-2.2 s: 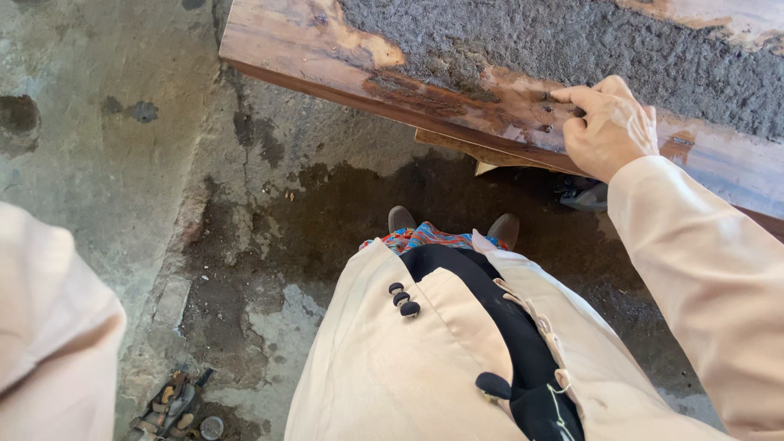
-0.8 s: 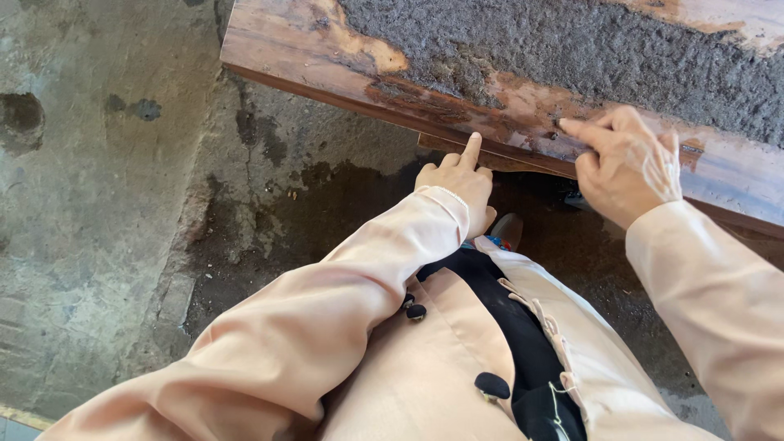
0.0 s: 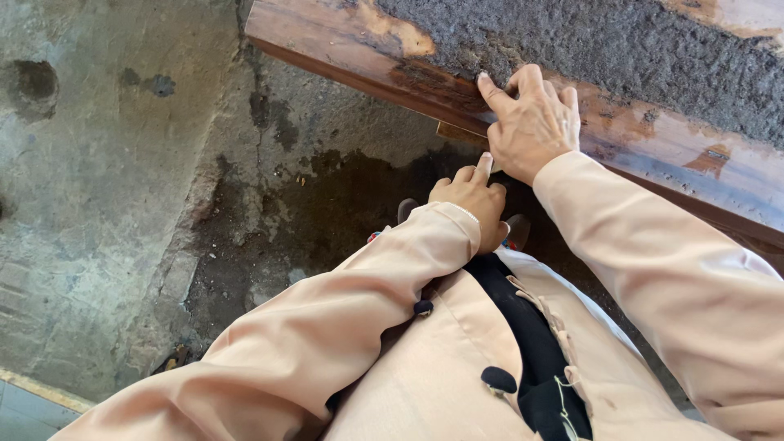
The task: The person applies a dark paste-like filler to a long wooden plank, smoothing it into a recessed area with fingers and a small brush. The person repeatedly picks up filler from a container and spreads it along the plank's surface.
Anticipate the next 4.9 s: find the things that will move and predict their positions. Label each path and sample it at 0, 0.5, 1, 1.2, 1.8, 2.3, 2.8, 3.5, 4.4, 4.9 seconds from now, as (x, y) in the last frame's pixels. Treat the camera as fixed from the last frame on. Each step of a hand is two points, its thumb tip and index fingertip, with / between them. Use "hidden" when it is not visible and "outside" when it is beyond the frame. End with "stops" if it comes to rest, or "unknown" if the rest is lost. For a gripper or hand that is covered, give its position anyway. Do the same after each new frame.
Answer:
right hand: (497, 124)/(483, 80) (506, 125)/(491, 90) (517, 117)/(499, 95) (520, 134)/(488, 95) (513, 113)/(496, 76) (516, 122)/(492, 80) (509, 122)/(483, 82) (491, 121)/(466, 80) (498, 104)/(472, 69) (486, 103)/(461, 61)

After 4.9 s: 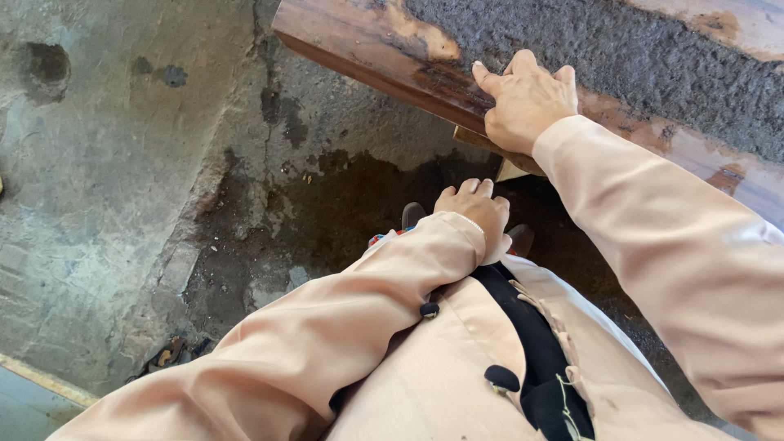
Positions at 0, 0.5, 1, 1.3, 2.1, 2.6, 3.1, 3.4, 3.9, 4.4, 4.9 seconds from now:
right hand: (501, 111)/(478, 68) (496, 111)/(468, 72) (502, 101)/(466, 61) (494, 94)/(458, 57) (518, 120)/(491, 86) (518, 115)/(493, 88) (529, 98)/(506, 69) (534, 105)/(511, 63) (543, 116)/(505, 86) (547, 127)/(516, 102) (549, 135)/(524, 111)

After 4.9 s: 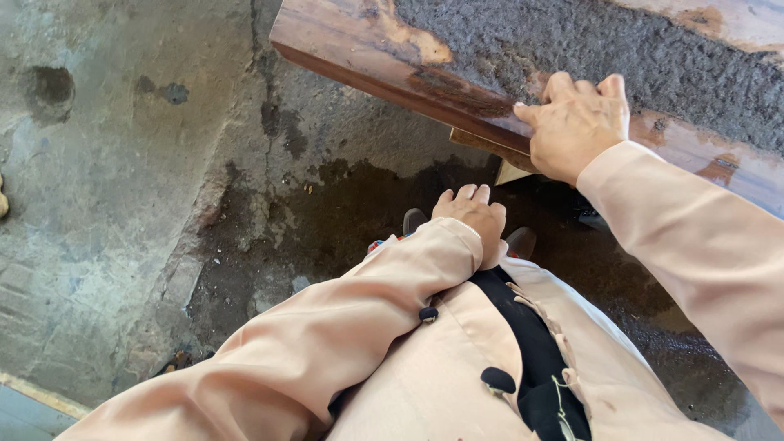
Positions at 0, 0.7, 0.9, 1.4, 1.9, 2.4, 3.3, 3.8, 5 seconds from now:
left hand: (501, 248)/(495, 217) (506, 239)/(499, 205) (505, 238)/(499, 202) (503, 233)/(496, 199) (502, 236)/(494, 202) (505, 233)/(495, 197) (506, 228)/(497, 194) (506, 229)/(497, 194) (498, 232)/(492, 197)
right hand: (544, 136)/(519, 113) (549, 140)/(526, 118) (531, 124)/(507, 83) (526, 91)/(500, 62) (531, 96)/(499, 81) (535, 66)/(492, 27) (530, 88)/(490, 63) (522, 86)/(488, 51) (482, 110)/(447, 86)

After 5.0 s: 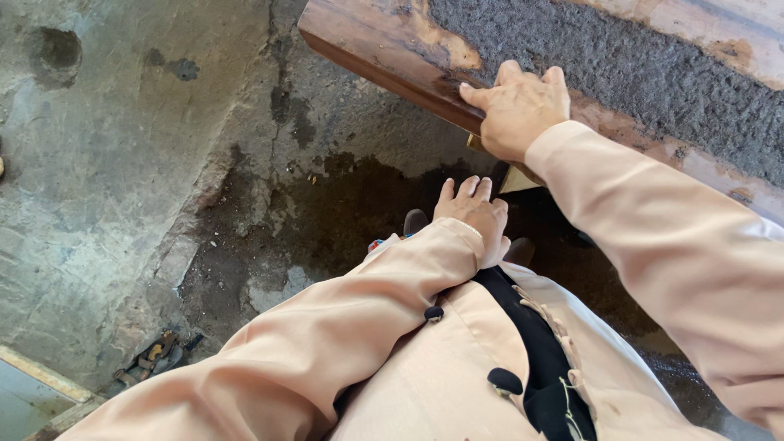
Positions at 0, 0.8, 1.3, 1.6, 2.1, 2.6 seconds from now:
right hand: (498, 118)/(465, 90) (482, 133)/(462, 98) (470, 133)/(456, 87) (481, 129)/(452, 89) (468, 107)/(431, 61) (530, 133)/(521, 90)

